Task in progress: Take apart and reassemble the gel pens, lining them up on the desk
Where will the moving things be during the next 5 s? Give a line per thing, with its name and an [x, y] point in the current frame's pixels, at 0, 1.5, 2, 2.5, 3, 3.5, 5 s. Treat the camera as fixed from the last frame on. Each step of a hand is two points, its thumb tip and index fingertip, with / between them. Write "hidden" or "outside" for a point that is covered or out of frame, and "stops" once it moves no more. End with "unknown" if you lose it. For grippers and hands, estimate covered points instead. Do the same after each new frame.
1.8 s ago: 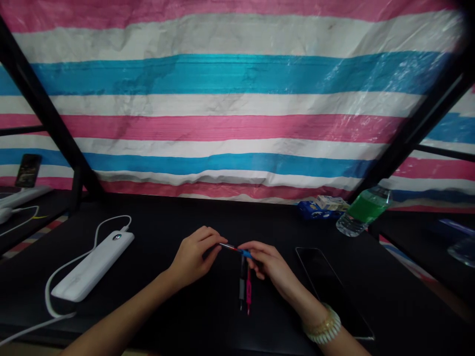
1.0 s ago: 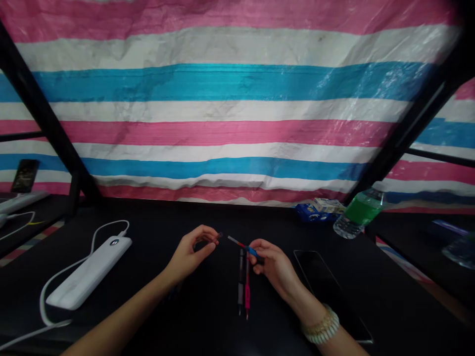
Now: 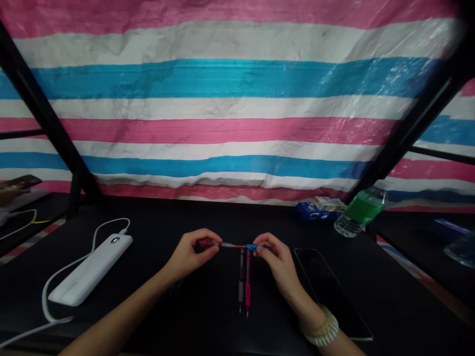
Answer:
red gel pen with blue grip: [232, 245] [228, 247] [229, 248] [228, 250] [228, 255] [228, 253] [207, 264]
left hand: [218, 246]/[221, 242] [221, 249]/[224, 245] [219, 248]/[223, 245] [220, 252]/[223, 248] [215, 249]/[223, 255] [218, 252]/[225, 251] [215, 242]/[215, 225]
right hand: [256, 246]/[255, 245] [248, 250]/[247, 252] [247, 250]/[247, 255] [247, 250]/[245, 256] [243, 251]/[253, 272] [246, 246]/[238, 259] [248, 251]/[244, 259]

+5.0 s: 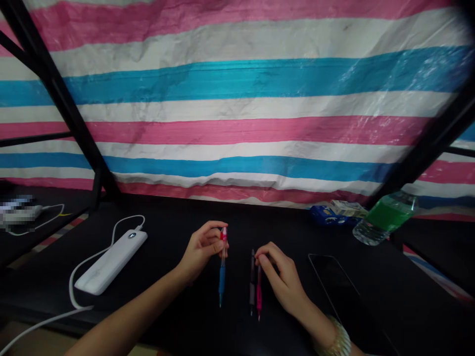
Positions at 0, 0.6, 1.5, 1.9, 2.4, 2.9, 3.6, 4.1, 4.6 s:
red gel pen with blue grip: [223, 265] [213, 253] [203, 264] [208, 258] [216, 247] stops
black gel pen with gray grip: [252, 282] [252, 282] [252, 282] [252, 282] [250, 285] [240, 264] [240, 259] [238, 256] [238, 256]
left hand: [228, 243]/[227, 226] [221, 235]/[221, 219] [212, 247]/[218, 235] [231, 264]/[242, 252] [244, 278]/[249, 279] [237, 266]/[233, 268] [233, 259]/[232, 261] [232, 257]/[231, 257] [229, 257]/[233, 255]
right hand: [261, 254]/[256, 262] [259, 258]/[257, 265] [259, 258]/[257, 265] [268, 249]/[266, 255] [262, 253]/[257, 258] [256, 266]/[252, 272] [256, 256]/[256, 268] [254, 258]/[254, 262] [253, 257]/[254, 260]

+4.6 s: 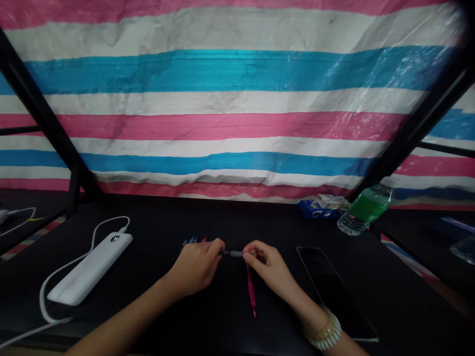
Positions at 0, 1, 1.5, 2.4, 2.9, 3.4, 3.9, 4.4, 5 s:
black gel pen with gray grip: [228, 253] [234, 242] [235, 242] [235, 244] [234, 246] [232, 252] [231, 249] [229, 251] [228, 252]
left hand: [219, 255]/[223, 253] [211, 241]/[221, 237] [211, 241]/[219, 237] [214, 245]/[221, 239] [219, 248]/[225, 243] [220, 251]/[225, 247] [216, 248]/[223, 245] [216, 249]/[224, 247] [214, 248]/[225, 249]
right hand: [243, 254]/[244, 256] [265, 247]/[267, 245] [266, 247]/[269, 245] [265, 246]/[267, 245] [250, 248]/[254, 244] [250, 246]/[256, 266] [249, 250]/[248, 252] [249, 248]/[247, 257] [247, 252]/[249, 265]

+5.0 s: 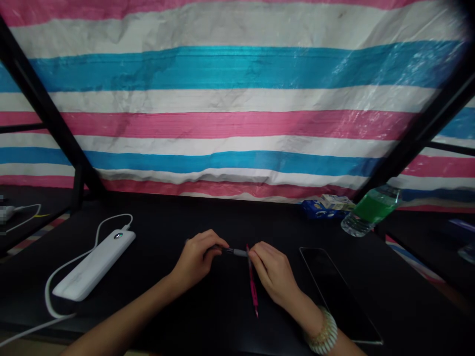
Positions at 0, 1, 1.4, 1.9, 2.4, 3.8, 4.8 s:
black gel pen with gray grip: [231, 251] [229, 256] [226, 246] [218, 257] [214, 255] [208, 261] hidden
pink gel pen: [252, 282] [252, 282] [252, 282] [252, 282] [252, 282] [252, 282] [236, 278]
left hand: [217, 247]/[228, 248] [217, 255]/[230, 254] [216, 236]/[209, 210] [216, 234]/[211, 221] [214, 229]/[210, 220] [219, 233]/[218, 226] [234, 266]/[238, 269]
right hand: [250, 251]/[252, 264] [247, 252]/[259, 278] [238, 263]/[239, 284] [246, 253]/[238, 259] [246, 260]/[239, 258] [248, 259]/[241, 261] [255, 240]/[250, 247]

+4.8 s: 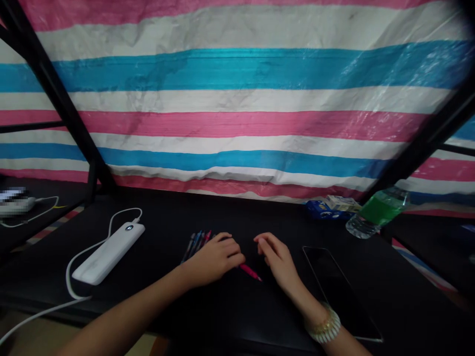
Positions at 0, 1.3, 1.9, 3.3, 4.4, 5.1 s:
pink gel pen: [243, 266] [237, 250] [237, 250] [236, 247] [243, 238] [242, 242]
left hand: [238, 260]/[243, 263] [232, 251]/[229, 256] [230, 251]/[228, 256] [227, 251]/[234, 245] [219, 241]/[226, 239] [225, 245]/[231, 243]
right hand: [260, 237]/[255, 243] [248, 250]/[244, 252] [249, 251]/[245, 254] [248, 245]/[248, 253] [268, 244]/[270, 245] [259, 246]/[260, 247]

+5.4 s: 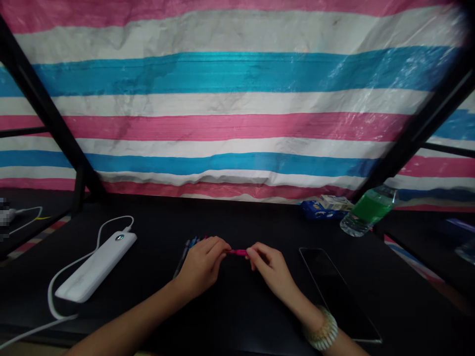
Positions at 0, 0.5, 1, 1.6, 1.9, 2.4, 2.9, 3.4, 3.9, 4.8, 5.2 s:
pink gel pen: [232, 252] [232, 248] [231, 250] [229, 255] [230, 256] [234, 239] [222, 250] [219, 257] [218, 254] [215, 260] [209, 254]
left hand: [223, 252]/[232, 251] [220, 249]/[228, 247] [219, 248]/[228, 249] [216, 248]/[226, 255] [220, 257]/[230, 260] [216, 236]/[217, 218] [219, 233]/[210, 215] [219, 233]/[215, 221] [219, 233]/[213, 219] [225, 243]/[222, 226] [216, 246]/[220, 241]
right hand: [247, 249]/[245, 258] [249, 247]/[248, 247] [249, 249]/[250, 261] [244, 250]/[255, 275] [246, 253]/[260, 275] [246, 253]/[246, 271] [239, 257]/[233, 256] [246, 251]/[239, 245] [246, 252]/[240, 247] stops

